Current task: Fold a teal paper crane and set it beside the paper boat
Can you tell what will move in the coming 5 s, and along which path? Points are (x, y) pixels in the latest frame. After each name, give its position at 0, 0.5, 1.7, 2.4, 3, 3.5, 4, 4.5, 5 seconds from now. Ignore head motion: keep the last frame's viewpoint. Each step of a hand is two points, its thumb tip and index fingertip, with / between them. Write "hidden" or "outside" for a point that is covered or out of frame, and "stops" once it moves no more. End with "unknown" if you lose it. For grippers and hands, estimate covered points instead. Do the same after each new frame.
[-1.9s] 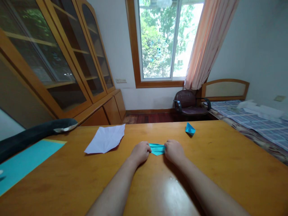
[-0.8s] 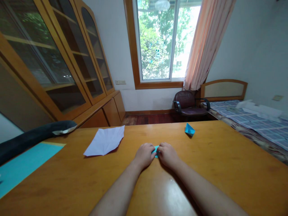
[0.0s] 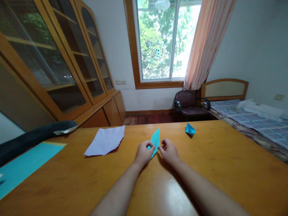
long folded teal origami paper: (155, 143) (157, 144) (154, 144) (156, 150) stops
left hand: (154, 147)/(153, 148) (155, 145)/(156, 142) (153, 145)/(152, 139) (156, 153)/(156, 153) (158, 155)/(156, 155) (157, 150)/(153, 154) (157, 150)/(152, 153) (153, 151)/(152, 153) (152, 150)/(151, 153)
right hand: (160, 146)/(161, 145) (158, 146)/(159, 146) (162, 147)/(158, 146) (159, 152)/(158, 154) (160, 155)/(162, 157) (163, 150)/(164, 153) stops

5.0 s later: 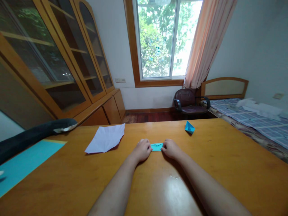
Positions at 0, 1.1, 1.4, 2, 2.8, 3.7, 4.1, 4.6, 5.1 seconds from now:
long folded teal origami paper: (157, 147) (157, 145) (156, 142) (156, 141) (155, 141) (153, 150) (154, 150) stops
left hand: (151, 148)/(151, 150) (157, 151)/(157, 153) (156, 149)/(156, 150) (155, 150)/(156, 146) (153, 149)/(151, 151) (148, 142)/(148, 147) (151, 146)/(152, 148) (151, 148)/(151, 142) (152, 148)/(152, 143)
right hand: (162, 148)/(164, 150) (161, 150)/(162, 154) (158, 149)/(157, 149) (165, 151)/(165, 152) (159, 148)/(159, 149) (159, 149)/(156, 149) stops

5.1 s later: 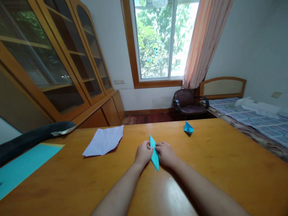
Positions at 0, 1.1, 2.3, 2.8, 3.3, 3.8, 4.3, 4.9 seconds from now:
long folded teal origami paper: (154, 152) (155, 152) (154, 152) (154, 147) stops
left hand: (151, 149)/(151, 144) (151, 148)/(152, 143) (150, 148)/(151, 142) (152, 144)/(151, 138) (154, 143)/(153, 139) (155, 143)/(155, 144) (154, 143)/(154, 145) (153, 143)/(152, 145)
right hand: (156, 151)/(154, 153) (158, 149)/(154, 151) (157, 149)/(154, 150) (158, 146)/(156, 140) (158, 146)/(156, 138) (159, 146)/(157, 138) (158, 145)/(157, 142) (155, 144)/(157, 147)

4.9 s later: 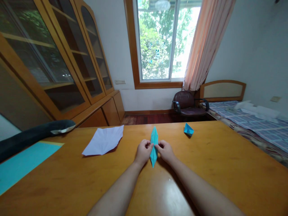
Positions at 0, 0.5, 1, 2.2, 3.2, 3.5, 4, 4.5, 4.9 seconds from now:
long folded teal origami paper: (154, 147) (155, 144) (151, 140) (148, 141) (148, 141) (148, 142) (148, 142) (144, 140) (146, 141)
left hand: (153, 144)/(152, 146) (155, 145)/(154, 148) (156, 145)/(156, 146) (151, 140)/(149, 142) (155, 144)/(152, 143) (155, 145)/(152, 142) (155, 145)/(152, 143) (147, 140)/(144, 141) (148, 140)/(145, 141)
right hand: (155, 145)/(156, 148) (157, 144)/(155, 146) (157, 145)/(154, 146) (157, 148)/(151, 144) (154, 147)/(156, 146) (154, 148)/(154, 148) (154, 148)/(157, 153) (158, 145)/(158, 150) (165, 139)/(165, 142)

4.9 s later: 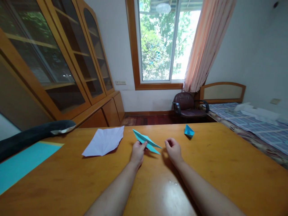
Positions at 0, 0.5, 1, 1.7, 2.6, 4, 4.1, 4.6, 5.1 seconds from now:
long folded teal origami paper: (146, 142) (156, 149) (156, 149) (156, 149) (155, 152) (153, 149) (153, 150) (155, 151) (156, 151)
left hand: (148, 141)/(145, 142) (160, 149)/(157, 148) (160, 149)/(156, 149) (159, 149)/(158, 147) (156, 146)/(155, 147) (144, 147)/(144, 141) (144, 148)/(145, 142) (150, 150)/(153, 148) (154, 152)/(157, 147)
right hand: (165, 141)/(165, 144) (158, 146)/(157, 149) (157, 147)/(157, 150) (157, 147)/(156, 150) (154, 148)/(158, 148) (164, 148)/(162, 150) (164, 148)/(161, 150) (162, 149)/(159, 151) (161, 148)/(159, 150)

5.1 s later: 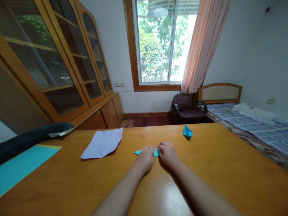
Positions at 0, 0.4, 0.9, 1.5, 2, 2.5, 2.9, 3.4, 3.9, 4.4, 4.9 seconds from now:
long folded teal origami paper: (155, 152) (152, 152) (152, 152) (151, 152) (153, 151) (151, 150) (151, 151) (153, 150) (154, 151) (155, 152) (152, 142)
left hand: (153, 153)/(156, 149) (152, 152)/(152, 145) stops
right hand: (160, 150)/(158, 151) (156, 155)/(150, 148) (155, 160)/(150, 148) (154, 160)/(151, 149) (160, 156)/(160, 145) (161, 156)/(160, 145) (161, 156)/(160, 146) (161, 155)/(160, 145) (161, 153)/(159, 148) (162, 153)/(158, 147) (158, 148)/(159, 150)

